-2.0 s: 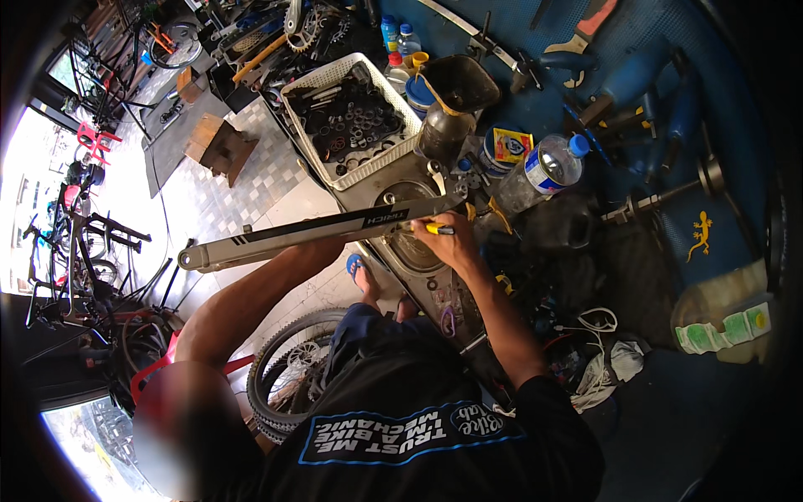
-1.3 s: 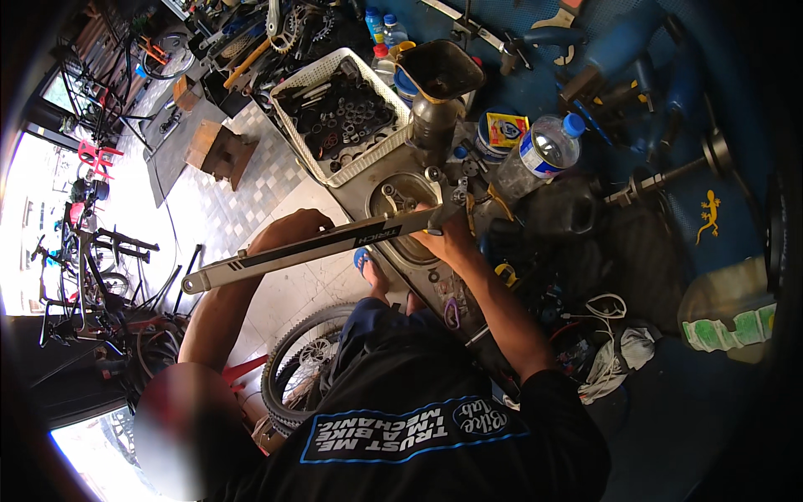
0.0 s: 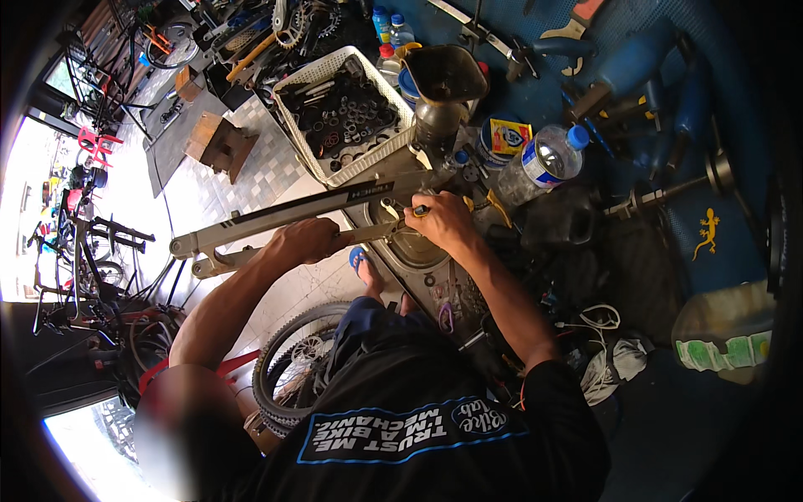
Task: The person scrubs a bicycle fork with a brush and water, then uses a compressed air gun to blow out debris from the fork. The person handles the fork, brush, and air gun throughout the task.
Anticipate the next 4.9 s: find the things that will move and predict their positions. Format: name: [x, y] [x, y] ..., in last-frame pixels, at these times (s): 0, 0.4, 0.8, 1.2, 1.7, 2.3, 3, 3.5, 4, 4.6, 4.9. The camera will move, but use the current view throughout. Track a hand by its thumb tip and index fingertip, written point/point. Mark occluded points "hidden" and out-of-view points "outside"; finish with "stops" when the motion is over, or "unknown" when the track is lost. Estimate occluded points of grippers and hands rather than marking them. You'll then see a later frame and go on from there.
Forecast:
yellow-handled brush: [419, 211] [416, 213] [424, 203] [457, 222] [435, 201] [432, 211] [433, 213] [432, 223] [424, 221] [421, 209] [425, 206]
right hand: [405, 211]/[417, 209] [402, 212]/[413, 211] [411, 202]/[424, 209] [438, 217]/[448, 217] [413, 198]/[425, 203] [416, 205]/[427, 209] [414, 211]/[424, 210] [414, 217]/[420, 215] [407, 214]/[417, 214] [402, 205]/[410, 205] [410, 204]/[418, 205]

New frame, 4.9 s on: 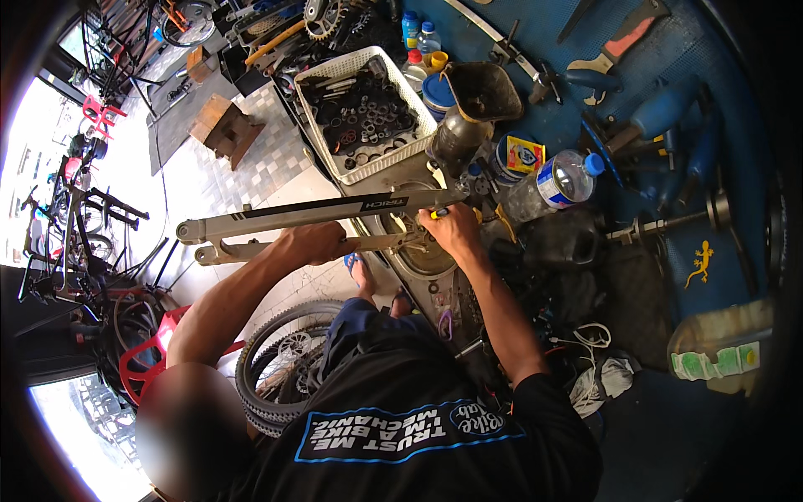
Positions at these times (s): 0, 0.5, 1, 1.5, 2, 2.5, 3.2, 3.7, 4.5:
silver bicycle fork: [321, 211] [324, 214] [322, 216] [323, 217] [325, 217] [324, 206] [324, 219] [330, 249] [331, 245]
yellow-handled brush: [435, 215] [439, 218] [431, 215] [430, 218] [445, 223] [439, 237] [461, 229] [449, 250] [449, 255]
left hand: [360, 245]/[332, 251] [358, 245]/[332, 253] [357, 246]/[334, 251] [357, 247]/[334, 248] [358, 247]/[334, 250] [364, 244]/[335, 251] [361, 249]/[336, 251] [353, 260]/[341, 255] [356, 257]/[345, 250]
right hand: [421, 211]/[428, 213] [421, 211]/[427, 212] [408, 210]/[413, 195] [413, 212]/[418, 203] [428, 220]/[434, 212] [417, 236]/[429, 237] [439, 228]/[443, 224] [431, 244]/[439, 243] [432, 246]/[442, 249]

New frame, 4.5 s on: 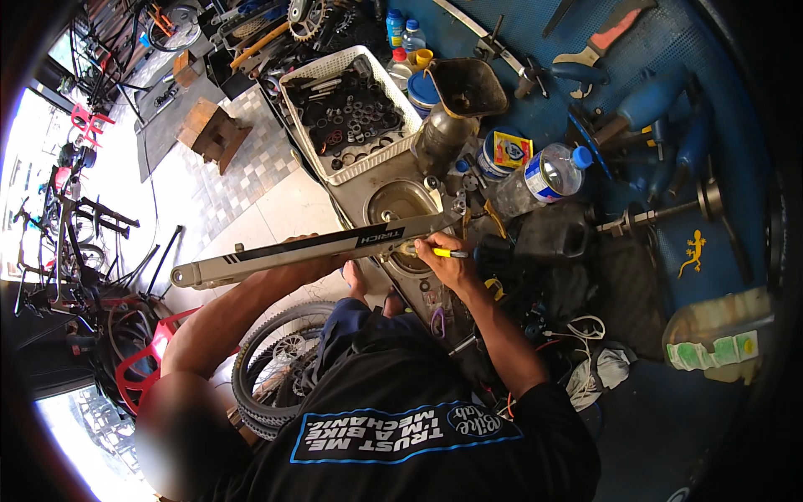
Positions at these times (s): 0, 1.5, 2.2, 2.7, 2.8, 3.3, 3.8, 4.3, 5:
silver bicycle fork: [321, 246] [322, 246] [325, 272] [329, 266] [334, 265] [331, 270] [332, 273] [327, 271] [325, 295]
yellow-handled brush: [439, 252] [462, 249] [453, 244] [463, 230] [463, 227] [445, 230] [477, 220] [463, 241] [434, 247]
left hand: [346, 257]/[335, 251] [351, 271]/[332, 262] [310, 282]/[324, 318] [318, 258]/[334, 297] [319, 260]/[335, 298] [316, 270]/[334, 309] [311, 274]/[333, 315] [304, 285]/[324, 326] [321, 280]/[338, 319]
right hand: [422, 244]/[432, 247] [441, 239]/[453, 244] [423, 239]/[439, 237] [431, 219]/[438, 225] [425, 212]/[424, 216] [419, 221]/[422, 216] [456, 212]/[456, 206] [440, 239]/[442, 231] [437, 239]/[439, 228]

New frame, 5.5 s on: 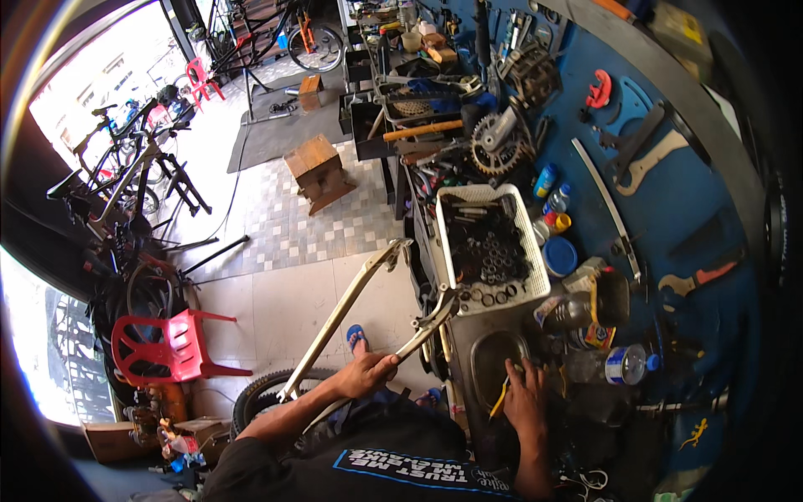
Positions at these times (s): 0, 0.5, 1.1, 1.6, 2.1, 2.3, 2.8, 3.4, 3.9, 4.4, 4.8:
silver bicycle fork: [386, 356] [374, 144] [416, 89] [363, 64] hidden hidden hidden hidden hidden hidden hidden
yellow-handled brush: [502, 397] [441, 350] hidden hidden hidden hidden hidden hidden hidden hidden hidden
left hand: [397, 355]/[384, 378] [367, 141]/[371, 154] [279, 178]/[280, 184] [245, 270]/[245, 282] [221, 184]/[226, 189] [237, 190]/[240, 197] [212, 145]/[212, 152] [197, 120]/[196, 122] [180, 112]/[177, 115] [176, 112]/[177, 118] [180, 102]/[181, 106]
right hand: [509, 389]/[506, 362] [336, 211]/[358, 199] [454, 110]/[460, 116] [456, 97]/[471, 85] [236, 104]/[235, 99] [229, 110]/[228, 111] [213, 96]/[212, 98] [203, 81]/[205, 80] [196, 73]/[200, 73] [194, 77]/[197, 78] [206, 82]/[208, 82]

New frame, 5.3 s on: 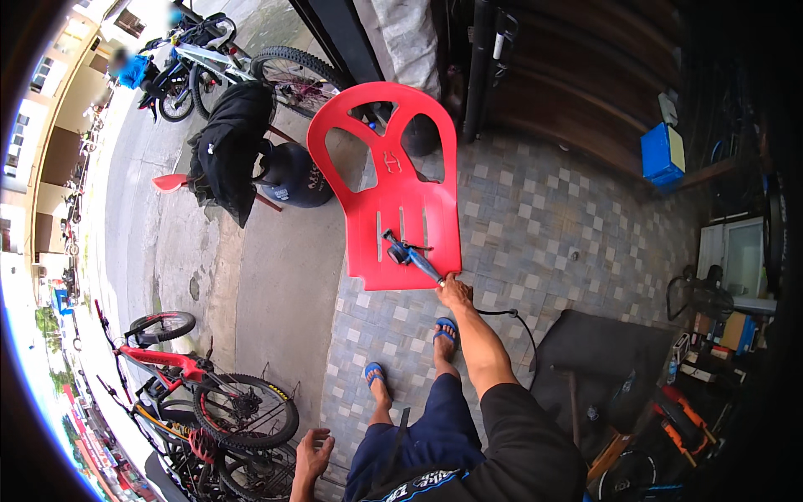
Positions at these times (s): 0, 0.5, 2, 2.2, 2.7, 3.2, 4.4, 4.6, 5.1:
blue tire inflator with gauge: [412, 256] [453, 296] hidden hidden hidden hidden hidden hidden hidden
black air hose with brass coupler: [514, 312] [518, 402] outside outside outside outside hidden hidden hidden
left hand: [332, 438]/[328, 433] [464, 281]/[479, 294] unknown
right hand: [435, 288]/[450, 276] [449, 359]/[462, 355] outside outside outside outside unknown

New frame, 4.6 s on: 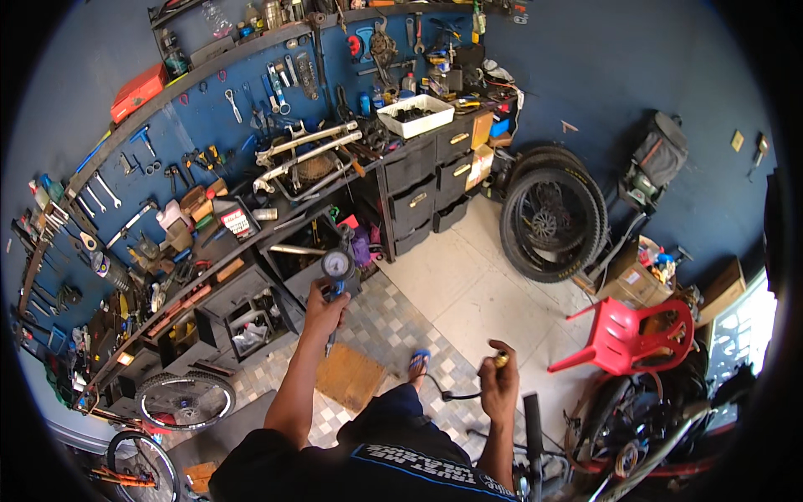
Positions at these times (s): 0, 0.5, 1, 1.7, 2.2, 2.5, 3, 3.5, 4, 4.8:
silver bicycle fork: [307, 154] [307, 154] [307, 154] [307, 154] [307, 154] [307, 154] [307, 154] [307, 154] [307, 154] [295, 176]
blue tire inflator with gauge: [335, 276] [348, 210] [341, 116] [231, 65] [286, 35] stops
black air hose with brass coupler: [447, 395] [464, 249] [464, 200] [458, 147] [442, 138] [449, 133] [469, 130] [513, 177] [491, 173] [433, 146]
metal air blow gun: hidden [340, 19] [340, 19] [340, 19] [340, 19] [323, 15] [413, 36] [487, 159] [468, 152] [418, 142]
left hand: [346, 294]/[330, 281] [359, 223]/[343, 214] [355, 121]/[339, 117] [243, 65]/[232, 76] [333, 15]/[322, 16] [322, 16]/[311, 19] [406, 32]/[402, 35] [482, 155]/[488, 156] [460, 139]/[471, 143] [309, 153]/[299, 169]
right hand: [485, 360]/[488, 345] [496, 216]/[496, 212] [472, 168]/[470, 164] [456, 128]/[453, 126] [433, 122]/[428, 121] [442, 118]/[436, 118] [447, 113]/[432, 112] [492, 146]/[483, 156] [486, 142]/[487, 154] [425, 133]/[426, 140]

